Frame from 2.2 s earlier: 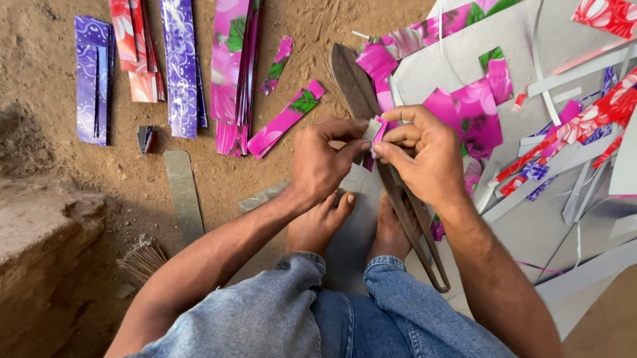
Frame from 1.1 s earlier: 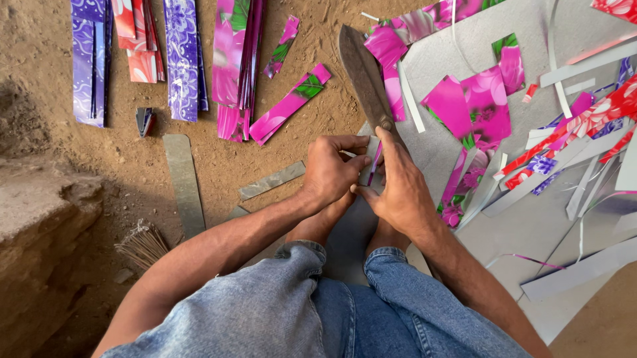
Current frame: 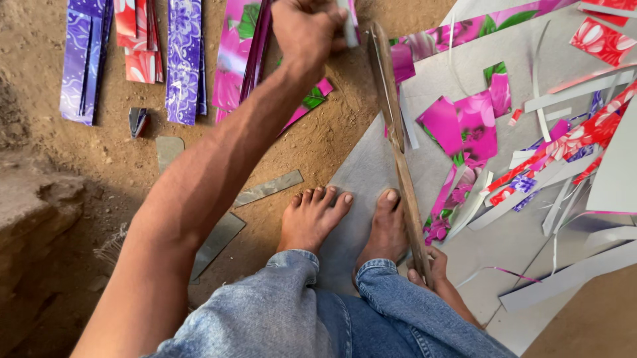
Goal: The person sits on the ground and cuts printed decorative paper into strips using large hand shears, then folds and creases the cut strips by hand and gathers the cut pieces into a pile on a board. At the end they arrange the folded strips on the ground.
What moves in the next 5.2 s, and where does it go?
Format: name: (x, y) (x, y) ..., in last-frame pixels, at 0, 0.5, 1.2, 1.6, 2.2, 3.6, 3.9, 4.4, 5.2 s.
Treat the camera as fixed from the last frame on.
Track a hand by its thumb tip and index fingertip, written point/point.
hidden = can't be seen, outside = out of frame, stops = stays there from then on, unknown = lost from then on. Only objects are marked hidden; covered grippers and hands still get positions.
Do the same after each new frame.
large rusty hand shears: (396, 144) (395, 143) (391, 143) (387, 140) (394, 139) (394, 139) (399, 167) (395, 144) (391, 148)
short grey metal template strip: (348, 25) (374, 52) (370, 66) (352, 85) (297, 55) (374, 175) (367, 124) outside (342, 59)
narrow pink paper slip: (352, 14) (379, 52) hidden hidden hidden hidden hidden hidden hidden
pink flower-print paper rectangle: (478, 126) (478, 126) (478, 126) (478, 126) (486, 120) (397, 164) (400, 119) (340, 1) (366, 66)
left hand: (343, 7)/(338, 6) (371, 50)/(368, 33) (367, 62)/(365, 53) (348, 82)/(349, 63) (285, 75)/(288, 64) (372, 179)/(371, 158) (365, 127)/(373, 106) (324, 2)/outside (339, 54)/(358, 44)
right hand: (412, 271)/(421, 250) (411, 268)/(409, 264) (408, 258)/(405, 260) (398, 258)/(408, 262) (463, 141)/(496, 114) (376, 206)/(386, 178) (387, 227)/(421, 196) (417, 277)/(424, 259) (414, 265)/(415, 279)

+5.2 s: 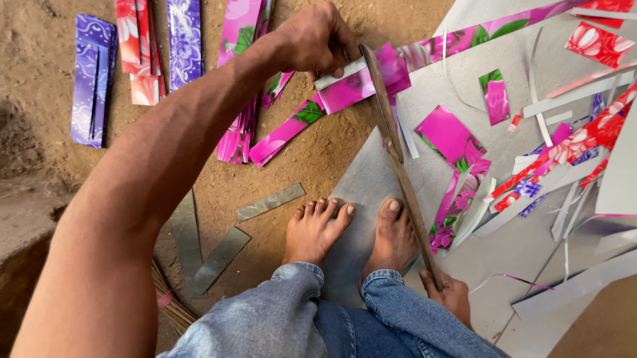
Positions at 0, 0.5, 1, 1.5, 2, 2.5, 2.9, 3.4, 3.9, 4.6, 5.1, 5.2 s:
short grey metal template strip: (340, 74) (343, 50) (367, 71) (361, 72) (293, 73) (294, 68) (337, 120) (323, 177) stops
small stack of short pink leaf-print slips: (278, 87) (278, 87) (278, 87) (278, 87) (278, 87) (278, 87) (278, 87) (296, 61) (319, 78) (398, 224) stops
pink flower-print paper rectangle: (362, 82) (360, 43) (384, 66) (383, 62) (383, 62) (392, 65) (438, 130) (521, 116) stops
left hand: (337, 70)/(355, 59) (342, 51)/(340, 31) (365, 71)/(358, 52) (360, 72)/(355, 58) (286, 83)/(281, 79) (278, 88)/(281, 76) (319, 140)/(328, 125) (289, 79)/(284, 70) (305, 97)/(300, 99) (386, 225)/(400, 214) stops
right hand: (423, 274)/(425, 287) (425, 285)/(428, 269) (425, 284)/(426, 270) (413, 273)/(420, 277) (437, 194)/(442, 198) (387, 82)/(404, 41) (453, 132)/(468, 117) (449, 178)/(469, 164) (412, 197)/(428, 174) (362, 252)/(399, 175) (363, 261)/(391, 185) (362, 263)/(391, 184)

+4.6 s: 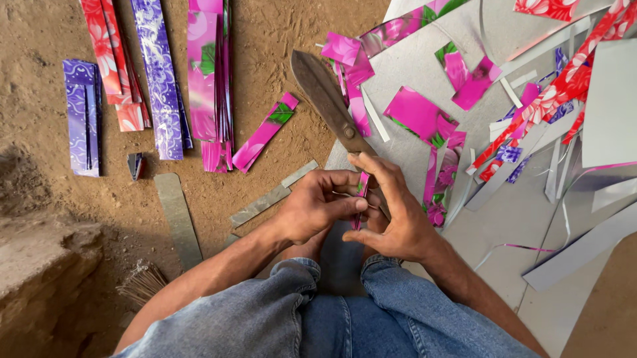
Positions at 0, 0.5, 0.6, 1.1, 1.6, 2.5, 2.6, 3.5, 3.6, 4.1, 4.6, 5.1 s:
pink paper strip bundle with green leaf: (266, 131) (266, 131) (266, 131) (266, 131) (266, 131) (266, 131) (266, 131) (266, 131) (266, 131) (266, 131) (266, 131) (252, 131)
small stack of short pink leaf-print slips: (360, 199) (361, 202) (359, 202) (356, 200) (350, 207) (362, 200) (358, 196) (138, 187) (132, 176) (132, 153) (128, 155) (123, 158)
left hand: (363, 207)/(375, 194) (360, 207)/(378, 193) (360, 207)/(378, 192) (366, 205)/(380, 196) (337, 167)/(371, 177) (358, 205)/(361, 192) (356, 202)/(361, 188) (160, 175)/(154, 175) (155, 172)/(150, 172) (166, 151)/(136, 132) (186, 149)/(175, 125) (293, 116)/(283, 101)
right hand: (343, 237)/(361, 155) (346, 246)/(358, 167) (345, 247)/(358, 165) (345, 237)/(356, 164) (342, 233)/(360, 174) (361, 209)/(374, 195) (365, 206)/(375, 194) (385, 179)/(386, 151) (389, 177)/(388, 151) (389, 183)/(386, 163) (391, 193)/(388, 174) (390, 191)/(388, 172)

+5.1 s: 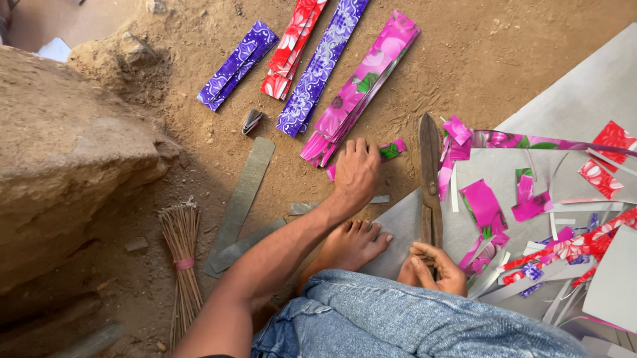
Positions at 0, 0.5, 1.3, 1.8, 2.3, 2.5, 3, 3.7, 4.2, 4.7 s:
short grey metal template strip: (378, 200) (378, 200) (378, 200) (355, 203) (335, 206) (293, 224) (250, 247) hidden hidden hidden
medium grey metal template strip: (304, 208) (304, 208) (304, 208) (304, 208) (326, 211) (287, 228) (240, 252) hidden hidden hidden
pink paper strip bundle with green leaf: (370, 158) (360, 79) (351, 84) stops
pink paper piece with green edge: (484, 208) (484, 208) (484, 208) (484, 208) (484, 208) (484, 208) (484, 208) (484, 208) (484, 197) (496, 187)
long tapered pink floral offcut: (538, 142) (538, 142) (538, 142) (538, 142) (538, 142) (538, 142) (538, 142) (538, 142) (603, 137) outside
bunch of red, purple and grey paper scraps: (562, 251) (562, 251) (562, 251) (562, 251) (562, 251) (562, 251) (562, 251) (562, 251) (562, 251) (622, 222)
left hand: (371, 162)/(369, 147) (349, 98)/(350, 87) (366, 129)/(365, 108) (356, 201)/(355, 194) (325, 212)/(319, 201) (287, 239)/(278, 224) (366, 266)/(375, 255) (153, 158)/(274, 140) (326, 89)/(339, 101) (419, 152)/(423, 146)
right hand: (415, 260)/(418, 244) (412, 260)/(414, 243) (412, 261)/(414, 247) (414, 263)/(417, 247) (414, 258)/(417, 241) (418, 256)/(421, 241) (397, 246)/(399, 230) (442, 230)/(449, 212) (455, 164)/(453, 137) (486, 215)/(499, 190)

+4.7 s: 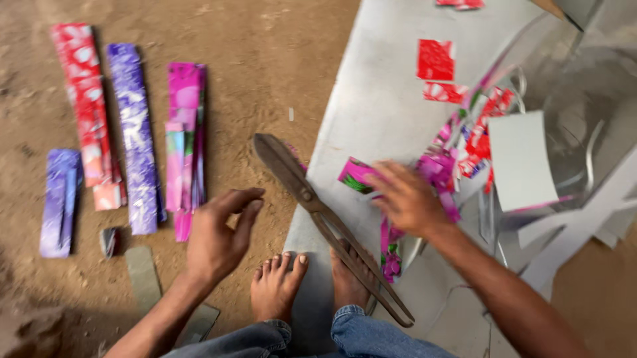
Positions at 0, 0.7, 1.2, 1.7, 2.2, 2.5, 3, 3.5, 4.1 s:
large rusty hand shears: (313, 203) (291, 213) (366, 231) (355, 220) (348, 224) (350, 223) (361, 220) (356, 231) (383, 185)
small pink paper piece with green leaf end: hidden (353, 187) (346, 123) (349, 160) (303, 117) stops
pink paper piece with green edge: (360, 176) (405, 196) (405, 196) (405, 196) (397, 198) (397, 146) (357, 162) (399, 152) (399, 152)
large pink floral sheet with grey back: (522, 161) (522, 161) (522, 161) (522, 161) (522, 161) (522, 161) (522, 161) (522, 161) (530, 151)
long tapered pink floral offcut: (463, 111) (483, 115) stops
bunch of red, purple and grey paper scraps: (476, 144) (505, 151) stops
left hand: (255, 206)/(258, 195) (336, 184)/(338, 173) (323, 123)/(321, 122) (322, 160)/(320, 155) (374, 186)/(397, 172) (376, 138)/(380, 133) (333, 167)/(331, 163) (388, 147)/(400, 124) (393, 203)/(417, 176)
right hand: (375, 200)/(367, 174) (371, 319)/(381, 311) outside/(401, 337) (380, 349)/outside (381, 345)/(395, 338) (377, 344)/(384, 335) (388, 351)/(390, 336) (369, 354)/(382, 349) (541, 200)/(549, 187)

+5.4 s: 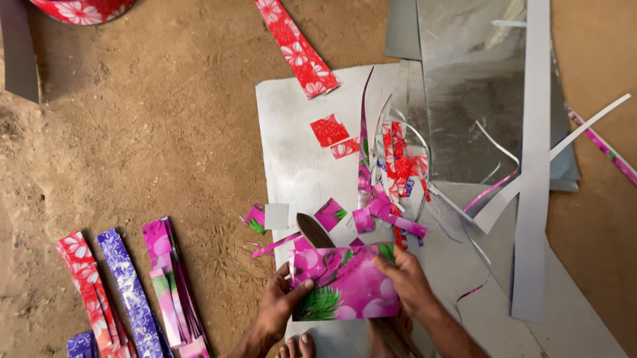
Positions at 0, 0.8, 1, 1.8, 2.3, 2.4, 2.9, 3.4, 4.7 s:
large pink floral sheet with grey back: (344, 282) (331, 293) (324, 291) (325, 291) (323, 293) (325, 292) hidden hidden hidden
long tapered pink floral offcut: (364, 144) (364, 144) (364, 144) (364, 144) (364, 144) (364, 144) (364, 144) (364, 144) (325, 156)
bunch of red, purple and grey paper scraps: (401, 167) (401, 167) (401, 167) (401, 167) (401, 167) (401, 167) (401, 167) (401, 167) (376, 183)
left hand: (311, 284)/(309, 267) (291, 307)/(293, 292) (286, 310)/(287, 300) (289, 312)/(291, 301) (292, 311)/(289, 296) (291, 311)/(292, 299) (277, 308)/(275, 294) (270, 257)/(264, 235) (335, 207)/(334, 194)
right hand: (376, 258)/(369, 250) (355, 259)/(357, 264) (347, 254)/(349, 258) (356, 257)/(351, 257) (348, 263)/(349, 261) (347, 260)/(348, 261) (356, 173)/(344, 160) (430, 246)/(438, 230) (411, 195)/(403, 168)

